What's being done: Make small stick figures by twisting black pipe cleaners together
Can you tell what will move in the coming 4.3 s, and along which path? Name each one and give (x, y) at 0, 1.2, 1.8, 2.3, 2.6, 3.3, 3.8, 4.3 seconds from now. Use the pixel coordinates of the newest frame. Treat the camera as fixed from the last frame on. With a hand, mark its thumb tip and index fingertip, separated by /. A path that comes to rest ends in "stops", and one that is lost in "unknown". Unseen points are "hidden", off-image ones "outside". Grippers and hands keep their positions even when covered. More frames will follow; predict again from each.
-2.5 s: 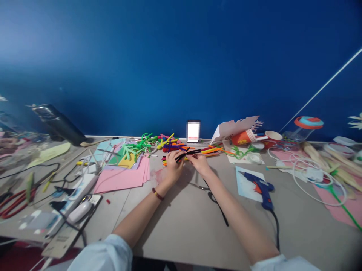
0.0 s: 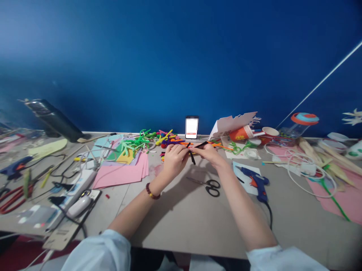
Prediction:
left hand: (187, 153)/(191, 151) (187, 149)/(186, 151) (185, 146)/(184, 148) (183, 149)/(181, 144) (185, 151)/(186, 148) stops

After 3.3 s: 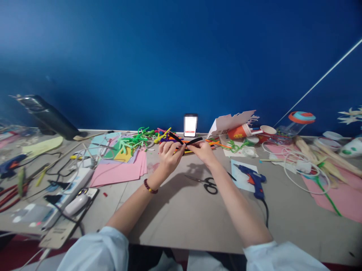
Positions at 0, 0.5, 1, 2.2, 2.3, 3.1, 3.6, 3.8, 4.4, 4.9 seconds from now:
black pipe cleaner stick figure: (185, 145) (186, 147) (186, 148) (188, 159) (188, 159) (186, 163) (186, 160) (183, 154) (185, 149) (184, 149)
left hand: (183, 149)/(186, 147) (184, 148)/(186, 147) (183, 148)/(186, 147) (187, 158)/(188, 156) (187, 159)/(188, 157) (183, 160)/(186, 160) (185, 155)/(183, 155) (185, 152)/(182, 152) stops
right hand: (187, 146)/(185, 146) (189, 147)/(186, 146) (189, 147)/(186, 146) (189, 152)/(188, 154) (189, 153)/(189, 154) (189, 153)/(184, 149) (184, 153)/(186, 154) (183, 149)/(185, 152) (185, 146)/(185, 150) (184, 146)/(186, 151)

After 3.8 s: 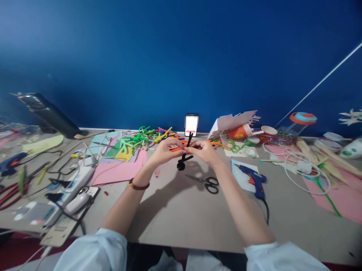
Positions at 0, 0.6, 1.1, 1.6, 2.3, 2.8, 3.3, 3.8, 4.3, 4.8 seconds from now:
black pipe cleaner stick figure: (184, 154) (186, 149) (186, 149) (184, 148) (183, 151) (184, 148) (187, 145) (184, 146) (184, 149) (184, 153)
left hand: (187, 151)/(183, 151) (185, 149)/(186, 150) (184, 150)/(186, 152) (186, 146)/(184, 150) (183, 146)/(185, 145) (172, 140)/(176, 133) (186, 150)/(189, 147) unknown
right hand: (185, 148)/(186, 151) (186, 145)/(187, 150) (186, 145)/(187, 151) (185, 144)/(187, 148) (188, 147)/(187, 146) (189, 142)/(189, 144) (189, 141)/(191, 147) (189, 144)/(189, 145) (189, 148)/(187, 147) (189, 148)/(187, 147)

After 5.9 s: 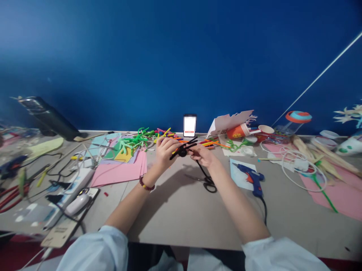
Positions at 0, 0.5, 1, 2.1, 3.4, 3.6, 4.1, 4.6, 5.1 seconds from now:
black pipe cleaner stick figure: (183, 149) (180, 143) (182, 144) (178, 144) (175, 142) (175, 145) (177, 144) (183, 148) (176, 143)
left hand: (181, 149)/(183, 146) (183, 143)/(180, 147) (183, 144)/(181, 147) (182, 143)/(180, 144) (181, 145)/(176, 146) (179, 144)/(176, 144) (183, 145)/(178, 149) (188, 152)/(187, 149) (182, 144)/(179, 146)
right hand: (185, 149)/(188, 148) (183, 146)/(183, 142) (186, 144)/(187, 146) (184, 145)/(184, 144) (184, 149)/(184, 151) (182, 151)/(183, 155) (185, 150)/(185, 149) (191, 147)/(190, 148) (184, 151)/(184, 153)

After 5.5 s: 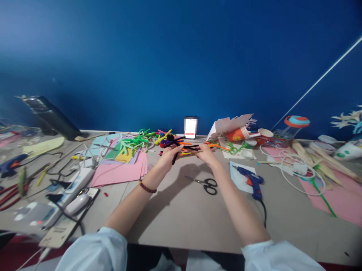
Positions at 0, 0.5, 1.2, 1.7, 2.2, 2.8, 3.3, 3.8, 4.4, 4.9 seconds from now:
black pipe cleaner stick figure: (178, 145) (176, 144) (177, 146) (178, 147) (183, 151) (175, 146) (181, 150) (176, 147) (180, 149) (180, 150)
left hand: (185, 146)/(180, 151) (182, 146)/(178, 147) (185, 147)/(180, 151) (185, 149)/(182, 152) (190, 155)/(186, 157) (180, 145)/(177, 150) (190, 152)/(186, 153) (183, 147)/(179, 152) (190, 151)/(185, 156) (190, 153)/(189, 160)
right hand: (187, 149)/(186, 151) (188, 146)/(186, 147) (194, 150)/(188, 148) (197, 149)/(190, 146) (195, 145)/(194, 147) (187, 155)/(186, 158) (193, 148)/(193, 151) (189, 150)/(187, 151) (192, 147)/(189, 149) (193, 148)/(190, 148)

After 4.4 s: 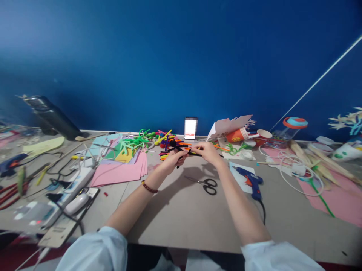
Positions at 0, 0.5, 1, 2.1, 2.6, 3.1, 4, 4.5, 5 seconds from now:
left hand: (190, 151)/(185, 156) (190, 153)/(189, 160) (183, 146)/(178, 152) (180, 146)/(176, 152) (188, 152)/(184, 157) (183, 148)/(177, 154) (183, 147)/(180, 152) (190, 156)/(186, 160) unknown

